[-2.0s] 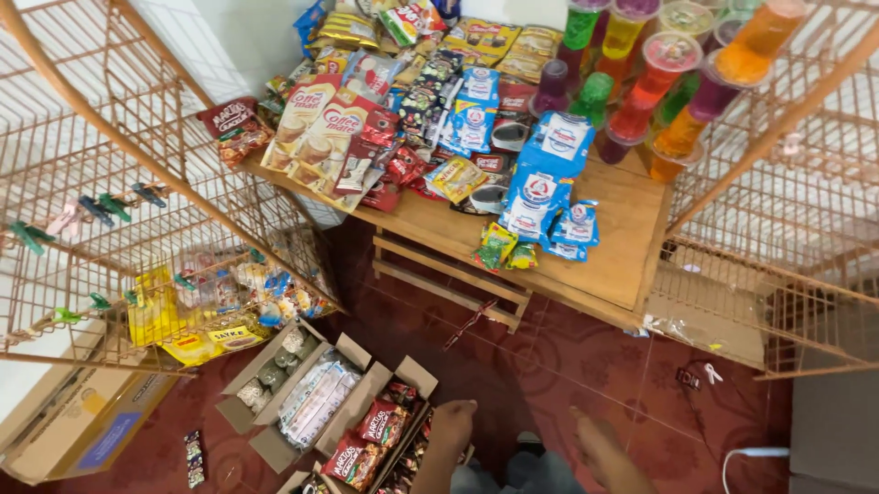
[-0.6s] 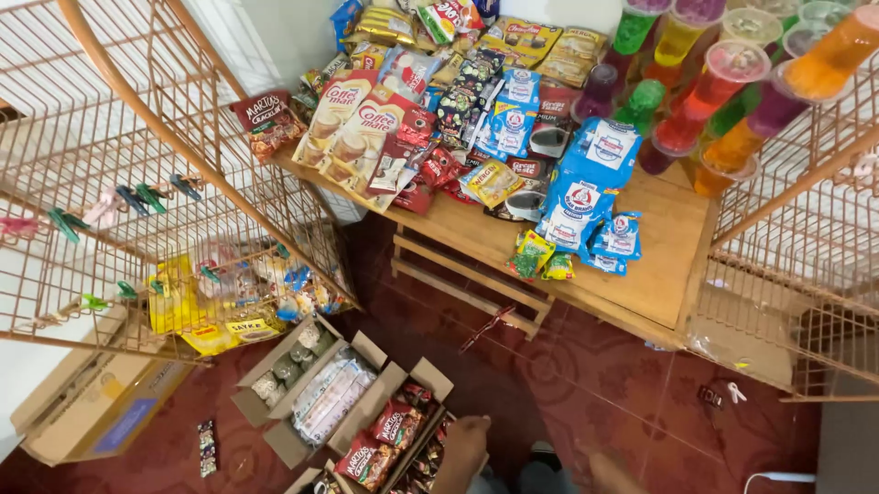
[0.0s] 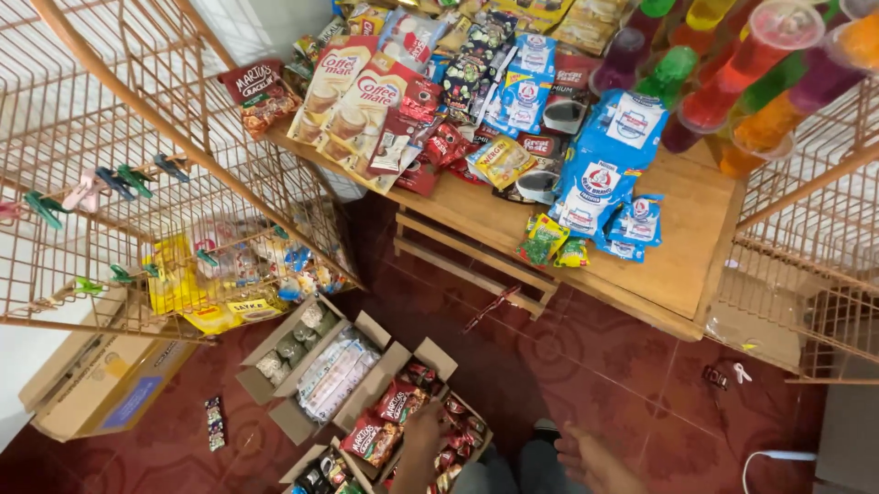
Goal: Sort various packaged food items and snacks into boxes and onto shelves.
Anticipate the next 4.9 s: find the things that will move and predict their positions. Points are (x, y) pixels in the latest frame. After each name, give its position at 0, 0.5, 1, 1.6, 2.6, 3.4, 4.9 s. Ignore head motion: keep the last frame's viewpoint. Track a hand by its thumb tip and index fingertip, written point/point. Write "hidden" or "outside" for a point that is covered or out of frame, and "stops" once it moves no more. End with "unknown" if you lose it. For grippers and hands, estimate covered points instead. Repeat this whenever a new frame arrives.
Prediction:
Coffee mate creamer pouch: (365, 111) (365, 111) (365, 111) (365, 111) (365, 111) (365, 111) (407, 100)
left hand: (438, 402)/(444, 411) (419, 418)/(429, 420) (477, 414)/(482, 411) (465, 419)/(471, 416) (467, 354)/(469, 349) (417, 162)/(410, 160) (356, 68)/(364, 74)
right hand: (569, 425)/(568, 434) (603, 443)/(603, 452) (595, 422)/(594, 420) (572, 426)/(568, 432) (554, 344)/(554, 351) (496, 166)/(485, 176) (392, 73)/(387, 90)

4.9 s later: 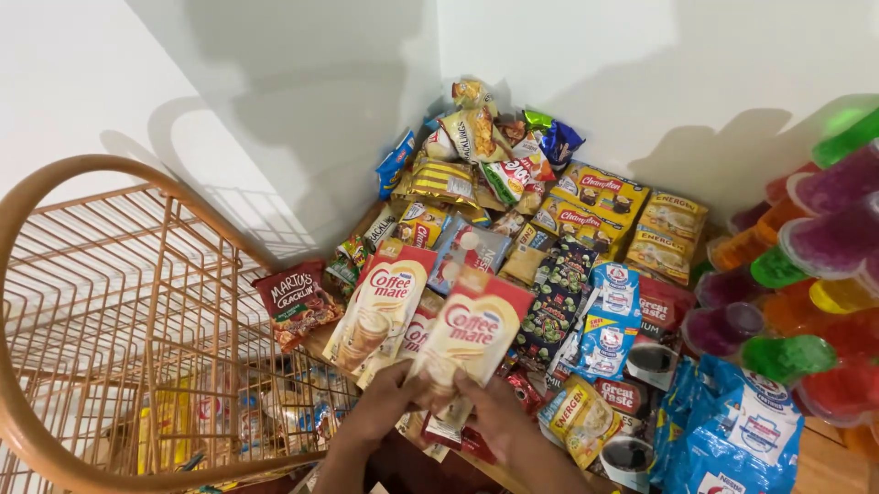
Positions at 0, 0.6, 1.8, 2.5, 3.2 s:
Coffee mate creamer pouch: (466, 342) (482, 351) (497, 363) outside outside
Coffee mate creamer pouch: (380, 307) (382, 299) (411, 365) (595, 424) outside
left hand: (418, 373)/(425, 365) (403, 330)/(345, 312) (422, 411)/(410, 386) outside outside
right hand: (460, 372)/(451, 375) (491, 370)/(486, 371) (503, 393)/(507, 381) outside outside

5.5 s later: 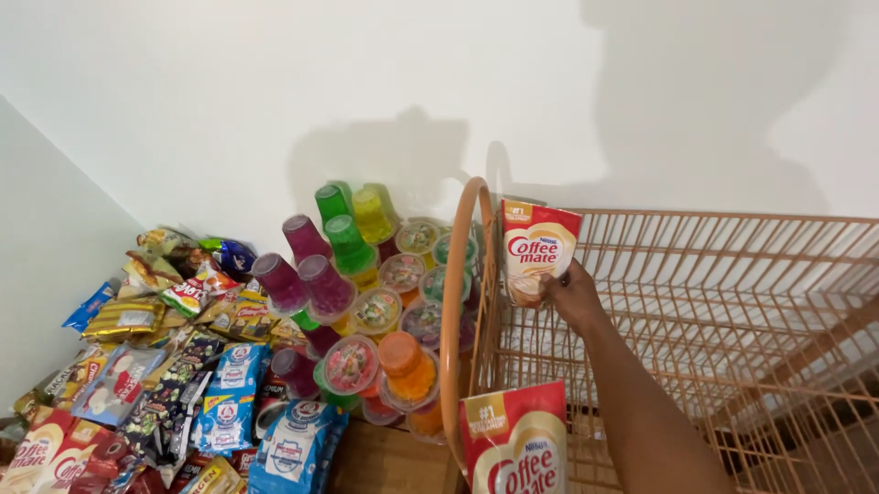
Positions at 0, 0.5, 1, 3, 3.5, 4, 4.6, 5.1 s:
Coffee mate creamer pouch: hidden hidden (568, 493) (574, 250) (605, 269) (605, 269) hidden hidden
right hand: (542, 275)/(546, 269) (541, 280)/(567, 267) (595, 434)/(570, 406) (575, 274)/(600, 275) (593, 312)/(611, 306) (654, 385)/(648, 387) (389, 484)/(389, 488) outside

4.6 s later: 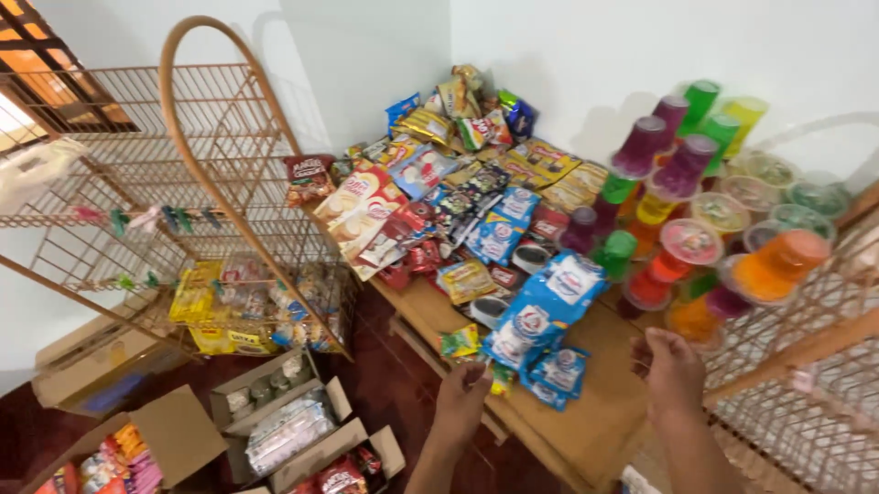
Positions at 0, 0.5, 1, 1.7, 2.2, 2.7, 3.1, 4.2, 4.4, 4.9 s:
Coffee mate creamer pouch: (374, 250) (374, 250) (374, 250) (374, 250) (374, 250) (374, 250) (374, 250) (378, 217) (387, 225) (384, 242)
Coffee mate creamer pouch: (365, 224) (365, 224) (365, 224) (365, 224) (365, 224) (365, 224) (366, 222) (350, 216) (351, 223) (347, 233)
dark red coffee sachet: (387, 248) (387, 248) (387, 248) (387, 248) (383, 238) (452, 260) (453, 274) stops
left hand: (488, 379)/(486, 369) (364, 335)/(367, 332) (344, 281)/(344, 279) (330, 224)/(326, 220) (332, 230)/(324, 229) (340, 223)/(331, 224) (347, 217)/(338, 225) (324, 199)/(333, 207) (313, 216)/(327, 219) (319, 238)/(335, 228)
right hand: (654, 333)/(646, 337) (489, 315)/(486, 319) (406, 277)/(405, 282) (356, 255)/(360, 263) (368, 241)/(369, 252) (436, 268)/(426, 270) (382, 263)/(375, 275) (365, 203)/(361, 207) (371, 212)/(372, 215) (373, 230)/(381, 227)

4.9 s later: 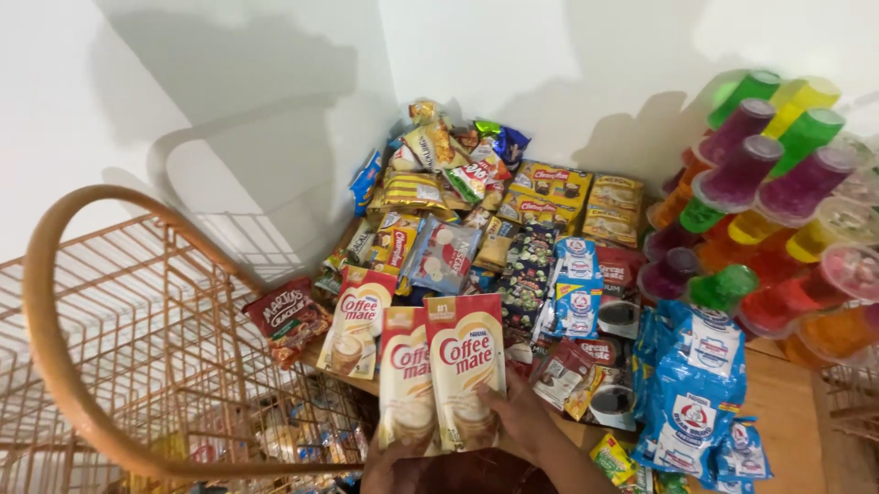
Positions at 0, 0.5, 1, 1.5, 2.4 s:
Coffee mate creamer pouch: (466, 370) (528, 372) (692, 420) outside outside
Coffee mate creamer pouch: (407, 379) (453, 378) (586, 394) (853, 446) outside
left hand: (415, 441)/(413, 398) (462, 450)/(456, 402) outside/(620, 445) outside outside
right hand: (480, 387)/(477, 368) (546, 395)/(540, 376) (733, 455)/(717, 430) outside outside

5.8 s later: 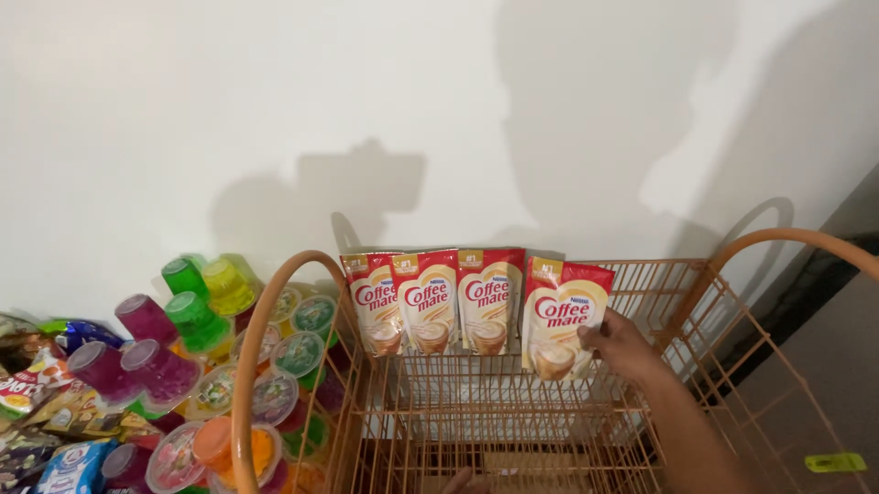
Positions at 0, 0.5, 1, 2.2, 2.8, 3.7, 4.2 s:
Coffee mate creamer pouch: (563, 318) (558, 297) (549, 295) hidden hidden hidden hidden
right hand: (578, 330)/(576, 325) (569, 306)/(566, 299) (568, 315)/(584, 311) outside outside outside outside

